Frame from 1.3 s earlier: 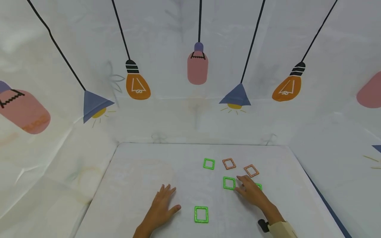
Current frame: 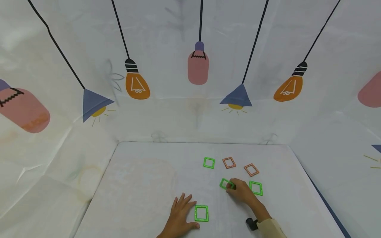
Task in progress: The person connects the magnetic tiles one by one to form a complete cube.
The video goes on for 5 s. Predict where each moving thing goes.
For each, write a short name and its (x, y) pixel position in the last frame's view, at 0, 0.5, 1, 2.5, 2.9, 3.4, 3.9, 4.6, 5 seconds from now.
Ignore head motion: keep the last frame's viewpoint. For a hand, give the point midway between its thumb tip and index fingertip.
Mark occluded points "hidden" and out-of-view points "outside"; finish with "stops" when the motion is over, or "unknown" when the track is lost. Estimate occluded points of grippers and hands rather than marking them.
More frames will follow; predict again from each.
green square magnetic tile: (227, 185) (213, 190) (203, 201) (202, 202) (202, 202) stops
left hand: (199, 219) (200, 216) (197, 217) (198, 215) (198, 214) (201, 208) stops
right hand: (228, 192) (214, 197) (203, 207) (202, 208) (203, 208) (202, 208) (217, 200) (259, 191) (259, 193)

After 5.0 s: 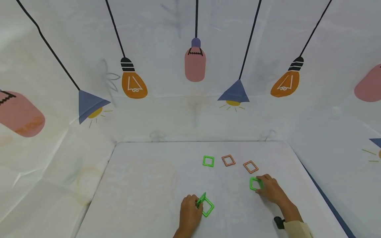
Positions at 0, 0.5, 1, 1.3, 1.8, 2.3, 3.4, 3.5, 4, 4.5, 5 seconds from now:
green square magnetic tile: (256, 184) (258, 185) (253, 187) (239, 188) (222, 192) (215, 197) (212, 199) (212, 198) (211, 198) stops
right hand: (260, 188) (261, 189) (255, 196) (240, 197) (222, 201) (215, 206) (213, 206) (213, 206) (212, 206) stops

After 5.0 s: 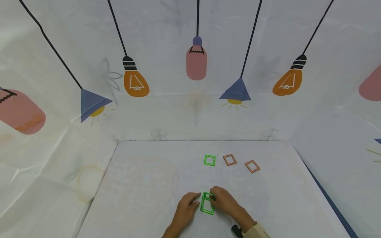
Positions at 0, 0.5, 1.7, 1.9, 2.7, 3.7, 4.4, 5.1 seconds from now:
green square magnetic tile: (208, 206) (210, 207) (213, 205) stops
green square magnetic tile: (203, 202) (204, 205) (210, 208) (211, 208) (212, 209) stops
orange square magnetic tile: (252, 166) (252, 166) (252, 166) (252, 166) (251, 167) (240, 178) (222, 192) (219, 196)
left hand: (201, 200) (206, 200) (207, 207) (208, 206) (209, 207) (210, 209) (211, 206) (211, 210)
right hand: (211, 204) (210, 204) (250, 179) (258, 173) (257, 171) (245, 186) (227, 200) (223, 204)

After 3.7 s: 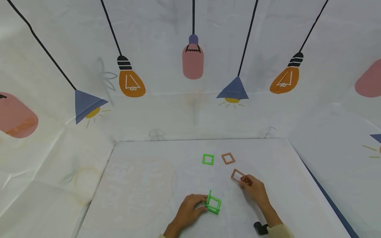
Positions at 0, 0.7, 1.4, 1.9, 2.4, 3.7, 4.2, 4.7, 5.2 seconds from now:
green square magnetic tile: (213, 209) (214, 209) (213, 209) (213, 209) (213, 208) (216, 209) (218, 208) (220, 206) (220, 206)
green square magnetic tile: (208, 198) (209, 199) (209, 199) (209, 198) (209, 198) (208, 205) (208, 207) stops
orange square magnetic tile: (239, 177) (221, 192) (218, 195) (217, 195) (217, 195) (211, 195) stops
left hand: (209, 209) (210, 206) (210, 210) (210, 210) (210, 210) (208, 201) (207, 202) (208, 206) (209, 206)
right hand: (243, 184) (225, 199) (222, 204) (220, 204) (219, 202) (216, 198) (233, 175) (230, 164) (231, 160)

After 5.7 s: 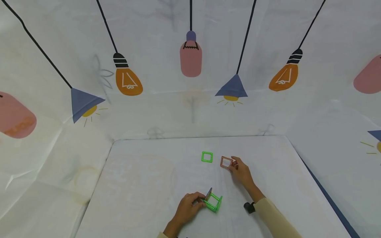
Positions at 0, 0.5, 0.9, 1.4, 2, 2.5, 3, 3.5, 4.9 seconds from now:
orange square magnetic tile: (228, 163) (224, 172) (221, 182) (216, 191) (217, 192) (216, 193) (215, 192) (210, 189) (211, 190)
right hand: (232, 165) (228, 177) (225, 189) (223, 197) (222, 201) (220, 202) (219, 200) (216, 193) (209, 162)

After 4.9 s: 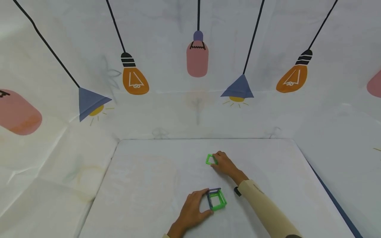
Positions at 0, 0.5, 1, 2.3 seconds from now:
green square magnetic tile: (212, 160) (221, 166) (222, 181) (217, 195)
right hand: (213, 162) (223, 168) (223, 185) (219, 199)

